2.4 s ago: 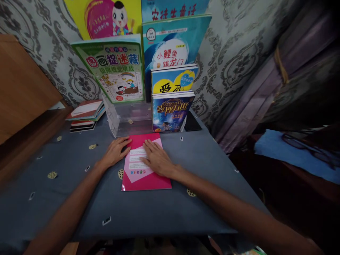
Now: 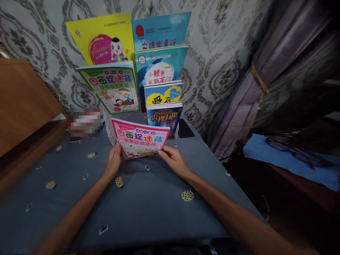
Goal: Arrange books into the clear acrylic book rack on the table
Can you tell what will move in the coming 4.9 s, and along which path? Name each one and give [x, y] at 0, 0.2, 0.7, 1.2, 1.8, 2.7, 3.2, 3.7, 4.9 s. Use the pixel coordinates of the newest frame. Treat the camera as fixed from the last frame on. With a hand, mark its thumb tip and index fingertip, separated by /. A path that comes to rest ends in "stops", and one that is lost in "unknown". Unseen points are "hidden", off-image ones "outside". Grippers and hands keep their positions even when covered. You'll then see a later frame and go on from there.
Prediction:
pink picture puzzle book: [141, 141] [142, 146] [140, 159] [137, 159] [136, 170] [129, 181] [128, 181] [127, 174] [127, 173]
left hand: [119, 142]/[129, 147] [119, 144]/[130, 148] [121, 148]/[134, 148] [118, 145]/[123, 144] [125, 152]/[120, 146] [130, 151]/[133, 147] [154, 176]/[150, 163] [147, 175]/[147, 171] [151, 171]/[147, 171]
right hand: [157, 151]/[150, 150] [157, 151]/[151, 152] [152, 157]/[145, 160] [152, 156]/[149, 162] [148, 164]/[147, 161] [146, 174]/[151, 182] [159, 150]/[157, 150] [157, 153]/[152, 151] [158, 154]/[157, 158]

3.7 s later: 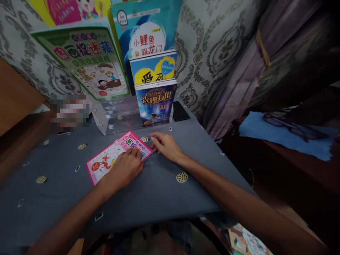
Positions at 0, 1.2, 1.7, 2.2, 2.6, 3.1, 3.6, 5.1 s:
pink picture puzzle book: [120, 162] [119, 161] [121, 158] [121, 158] [121, 158] [121, 158] [119, 159] [131, 163]
left hand: [140, 162]/[141, 158] [145, 158]/[140, 157] [143, 152]/[143, 156] [143, 151]/[142, 158] [143, 151]/[141, 159] [144, 153]/[143, 157] [146, 157]/[144, 158] [142, 196]/[143, 184]
right hand: [150, 138]/[145, 137] [151, 140]/[150, 144] [153, 142]/[147, 143] [152, 141]/[148, 144] [152, 141]/[148, 145] [152, 141]/[150, 149] [149, 153]/[150, 156] [143, 156]/[142, 157]

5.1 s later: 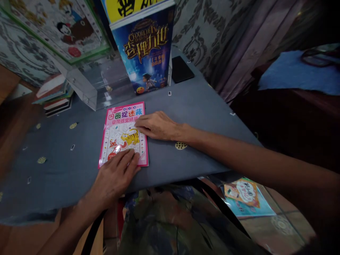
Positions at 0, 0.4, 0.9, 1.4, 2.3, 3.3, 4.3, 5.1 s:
pink picture puzzle book: [124, 135] [124, 133] [126, 133] [125, 134] [122, 138] [127, 140] [125, 140] [115, 128]
left hand: [138, 166]/[139, 155] [136, 165]/[140, 159] [131, 163]/[140, 159] [135, 165]/[140, 160] [126, 155]/[132, 142] [126, 123]/[126, 111] [115, 120]/[113, 112] [90, 111]/[95, 102]
right hand: [138, 127]/[137, 129] [131, 140]/[135, 147] [132, 140]/[136, 147] [132, 142]/[139, 149] [143, 173]/[147, 176] [132, 128]/[131, 110] [140, 150]/[135, 127] [134, 130]/[135, 114]

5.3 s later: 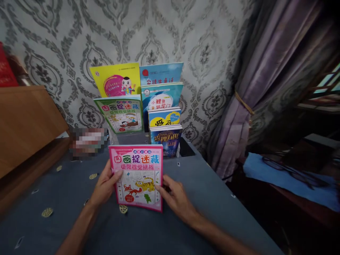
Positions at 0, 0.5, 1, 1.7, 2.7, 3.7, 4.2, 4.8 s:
pink picture puzzle book: [138, 178] [136, 173] [131, 157] [128, 146] [121, 110] [121, 104] [121, 102] [120, 97]
left hand: [123, 169]/[122, 158] [126, 176]/[123, 165] [122, 164]/[120, 156] unknown
right hand: [155, 185]/[153, 185] [157, 184]/[155, 190] [148, 170]/[146, 174] [144, 154]/[141, 154] [143, 113]/[140, 113] [142, 106]/[138, 108] [140, 104]/[137, 108] [140, 100]/[136, 104]

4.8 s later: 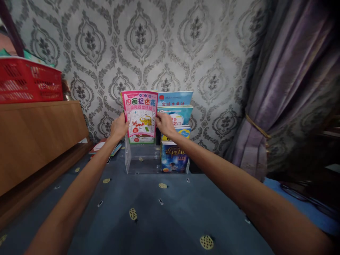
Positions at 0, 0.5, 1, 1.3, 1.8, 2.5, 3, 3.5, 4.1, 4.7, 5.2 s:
pink picture puzzle book: [141, 114] [141, 113] [141, 117] [141, 118] [142, 120] [140, 126] stops
left hand: [128, 121]/[127, 117] [128, 121]/[127, 117] [128, 125]/[127, 121] [128, 125]/[127, 120] [128, 126]/[128, 122] [127, 130]/[127, 124] [127, 126]/[126, 127] [127, 123]/[128, 125] [129, 123]/[128, 126] [128, 125]/[129, 127] [127, 126]/[129, 127]
right hand: [156, 118]/[152, 121] [157, 118]/[153, 121] [157, 122]/[153, 124] [157, 123]/[153, 124] [158, 123]/[154, 123] [157, 123]/[153, 122] [156, 119]/[154, 113] [156, 119]/[154, 114] [155, 123]/[149, 117] [155, 126]/[150, 122] [157, 131]/[150, 127]

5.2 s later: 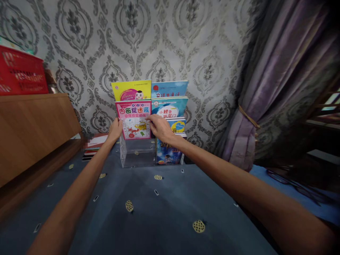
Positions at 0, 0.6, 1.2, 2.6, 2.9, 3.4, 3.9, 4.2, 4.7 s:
reddish-brown book with white panel: [97, 141] [97, 141] [100, 141] [106, 180] [108, 190] [110, 202] [136, 208] [147, 207] [149, 205]
left hand: [120, 120]/[122, 121] [106, 139]/[107, 136] [109, 149]/[103, 142] [117, 188]/[114, 191] [109, 183]/[107, 177] [109, 194]/[104, 182] [134, 201]/[130, 185] [146, 196]/[143, 182] [146, 193]/[141, 179]
right hand: [151, 124]/[144, 120] [97, 229]/[94, 227] [131, 213]/[123, 212] [134, 203]/[128, 203] [138, 194]/[133, 193] [139, 192]/[133, 191] [143, 195]/[137, 191] [151, 191]/[146, 181] [156, 187]/[156, 176]

